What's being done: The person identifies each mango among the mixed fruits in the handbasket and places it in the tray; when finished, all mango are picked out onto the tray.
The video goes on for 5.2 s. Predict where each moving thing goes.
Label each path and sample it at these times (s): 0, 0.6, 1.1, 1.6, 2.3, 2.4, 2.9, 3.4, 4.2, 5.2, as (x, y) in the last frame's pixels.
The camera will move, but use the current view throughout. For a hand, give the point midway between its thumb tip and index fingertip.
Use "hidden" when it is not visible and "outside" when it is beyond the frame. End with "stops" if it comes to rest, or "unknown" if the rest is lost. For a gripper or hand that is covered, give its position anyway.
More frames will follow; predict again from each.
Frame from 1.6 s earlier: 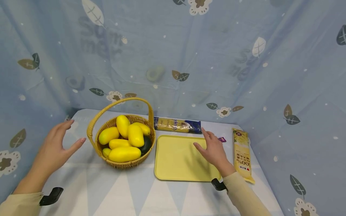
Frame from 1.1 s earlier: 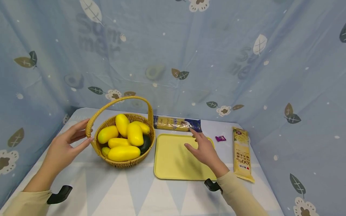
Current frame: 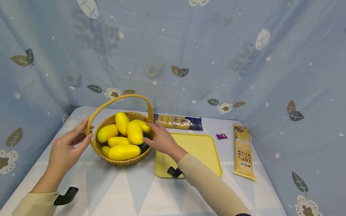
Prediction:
yellow mango: (135, 133) (134, 132) (133, 131) (135, 130) (150, 131) (155, 131) (168, 136) (168, 140) stops
right hand: (143, 131) (129, 129) (127, 130) (130, 129) (145, 130) (150, 130) (163, 135) stops

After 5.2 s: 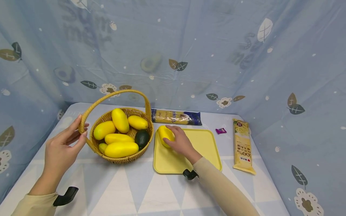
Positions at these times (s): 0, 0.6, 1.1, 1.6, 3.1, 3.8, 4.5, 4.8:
yellow mango: (122, 150) (122, 150) (122, 150) (121, 149) (126, 146) (150, 140) (178, 134) (183, 134)
right hand: (163, 132) (149, 137) (133, 145) (119, 150) (121, 147) (146, 139) (175, 132) (180, 132)

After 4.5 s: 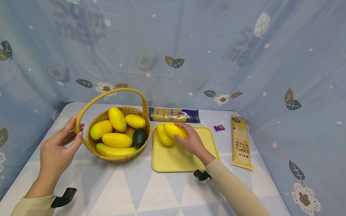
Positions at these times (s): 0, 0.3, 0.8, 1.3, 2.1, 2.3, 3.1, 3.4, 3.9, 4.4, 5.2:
yellow mango: (176, 132) (181, 132) (183, 133) (183, 133) (183, 133) (183, 133) (183, 133) (184, 132) stops
right hand: (173, 130) (178, 130) (180, 130) (180, 131) (181, 131) (181, 131) (182, 131) (183, 131) (183, 130) (180, 128) (145, 130)

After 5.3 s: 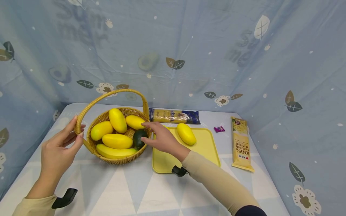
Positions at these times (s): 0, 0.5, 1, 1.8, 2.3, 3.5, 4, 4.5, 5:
yellow mango: (117, 141) (117, 141) (115, 141) (117, 134) (128, 131) (182, 131) (202, 131) (204, 135) (205, 134)
right hand: (139, 132) (119, 137) (113, 141) (115, 134) (124, 130) (179, 129) (200, 129) (202, 132) (204, 133)

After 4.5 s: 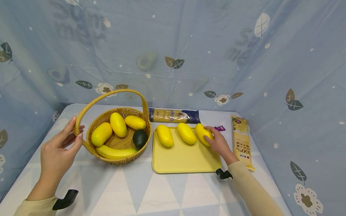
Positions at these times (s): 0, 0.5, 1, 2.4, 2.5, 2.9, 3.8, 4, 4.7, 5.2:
right hand: (203, 132) (205, 133) (207, 132) (193, 128) (188, 128) (166, 127) (128, 123) stops

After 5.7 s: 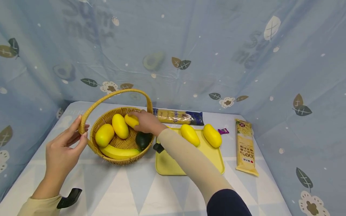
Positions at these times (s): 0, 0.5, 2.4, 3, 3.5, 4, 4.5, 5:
yellow mango: (133, 121) (137, 123) (170, 161) stops
right hand: (129, 121) (133, 121) (168, 159) (170, 158) (171, 159) (170, 151) (153, 135) (129, 123)

